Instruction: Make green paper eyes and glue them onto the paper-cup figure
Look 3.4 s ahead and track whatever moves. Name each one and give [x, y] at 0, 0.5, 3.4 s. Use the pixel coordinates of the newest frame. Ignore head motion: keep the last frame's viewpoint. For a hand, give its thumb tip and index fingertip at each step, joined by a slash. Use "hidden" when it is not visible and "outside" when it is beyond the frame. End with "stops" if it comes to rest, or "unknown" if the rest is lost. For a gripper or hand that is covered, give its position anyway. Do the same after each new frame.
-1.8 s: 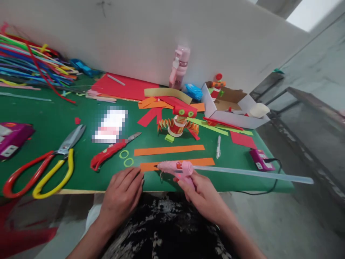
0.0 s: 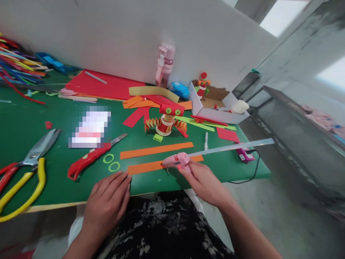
pink hot glue gun: [178, 160] [193, 159] hidden
orange paper strip: [157, 150] [157, 150] [164, 148]
left hand: [128, 185]/[135, 177] [127, 186]/[137, 174] [148, 149]/[145, 157]
right hand: [180, 167]/[173, 170] [196, 165]/[191, 170] [218, 147]/[217, 154]

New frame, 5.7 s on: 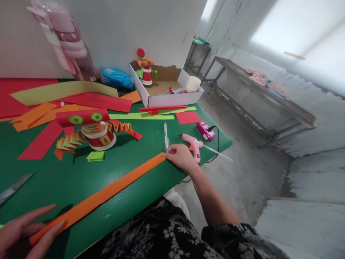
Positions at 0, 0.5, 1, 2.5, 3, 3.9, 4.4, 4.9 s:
orange paper strip: [108, 192] [110, 191] [107, 188] [107, 188] [107, 188] [56, 214] [58, 208] [56, 209]
right hand: [163, 155]/[167, 158] [163, 155]/[168, 157] [126, 196]/[112, 192] [56, 224]/[69, 221] [60, 216]/[78, 218] [42, 221]/[49, 222] [57, 217]/[72, 213] [56, 217]/[76, 212]

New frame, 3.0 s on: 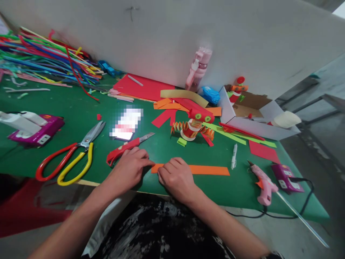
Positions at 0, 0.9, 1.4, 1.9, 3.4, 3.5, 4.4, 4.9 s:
orange paper strip: hidden [168, 167] [172, 165] [171, 165] [184, 163] [185, 165] [192, 177] [192, 177]
orange paper strip: [192, 170] [165, 165] [169, 162] [169, 163] [184, 161] [185, 163] [192, 175] [192, 175]
left hand: [142, 162]/[155, 166] [159, 165]/[159, 167] [166, 165]/[164, 166] [167, 160]/[161, 166] [157, 148]/[146, 146] [159, 150]/[149, 149] [187, 206]/[184, 170] [164, 186]/[169, 160]
right hand: [159, 167]/[163, 175] [163, 165]/[162, 167] [164, 167]/[170, 171] [164, 167]/[171, 172] [217, 172]/[219, 177] [218, 173]/[221, 179] [219, 178]/[224, 184] [218, 179]/[224, 184]

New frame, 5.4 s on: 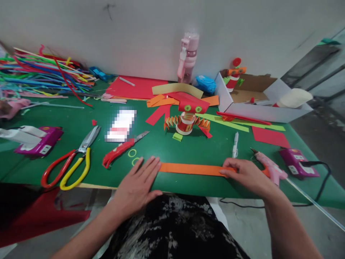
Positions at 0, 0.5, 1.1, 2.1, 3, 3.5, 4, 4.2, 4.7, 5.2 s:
orange paper strip: [190, 170] [190, 170] [187, 177] outside outside [186, 247] [191, 241] [191, 241] [193, 232] [194, 226]
orange paper strip: [190, 169] [190, 169] [188, 176] outside [178, 255] [185, 242] [190, 236] [190, 236] [192, 228] [193, 221]
left hand: [163, 194]/[163, 163] [145, 168]/[148, 161] [149, 163]/[151, 166] unknown
right hand: [218, 169]/[226, 176] [221, 169]/[223, 170] [226, 181]/[224, 176] outside/[182, 208] [192, 213]/[196, 207] [212, 196]/[210, 202] [216, 193]/[213, 200] [218, 194]/[215, 201] [227, 194]/[222, 199] [248, 188]/[239, 194]

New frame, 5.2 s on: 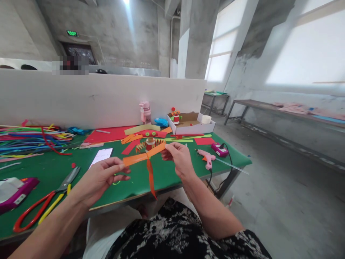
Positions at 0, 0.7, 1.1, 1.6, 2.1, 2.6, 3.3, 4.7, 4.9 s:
orange paper strip: [150, 171] [152, 167] [148, 168] [162, 170] [163, 171] [156, 167] [149, 170] stops
orange paper strip: [150, 170] [152, 166] [148, 166] [161, 168] [163, 170] [156, 166] [149, 168] stops
left hand: [131, 166]/[123, 168] [137, 150]/[128, 151] [145, 135]/[141, 137] [156, 167]/[154, 169] [148, 171]/[149, 171] [136, 180]/[145, 177] [142, 188]/[147, 177] [129, 190]/[126, 177] [140, 187]/[140, 175]
right hand: [164, 145]/[164, 150] [155, 134]/[155, 141] [150, 151]/[149, 144] [163, 151]/[165, 143] [177, 159]/[174, 155] [155, 187]/[150, 179] [159, 184]/[161, 169] [165, 179]/[165, 163] [143, 189]/[142, 174]

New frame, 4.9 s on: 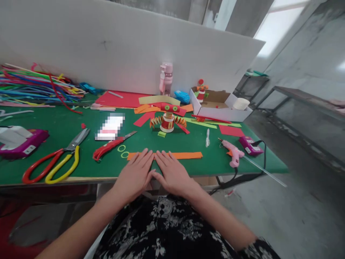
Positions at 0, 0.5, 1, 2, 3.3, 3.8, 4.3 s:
pink hot glue gun: [233, 151] [233, 151] [233, 151] [233, 151] [234, 153] [256, 155] [220, 164]
orange paper strip: [175, 157] [175, 157] [172, 174] [158, 163] stops
orange paper strip: [175, 155] [175, 155] [172, 173] [158, 162] stops
left hand: [152, 169]/[152, 155] [135, 168]/[138, 157] [139, 184]/[144, 178] [179, 171]/[189, 165] stops
right hand: [154, 173]/[155, 154] [186, 164]/[186, 152] [192, 190]/[183, 193] [207, 170]/[199, 163] [235, 157]/[239, 165] [252, 159]/[245, 163] [225, 172]/[226, 176]

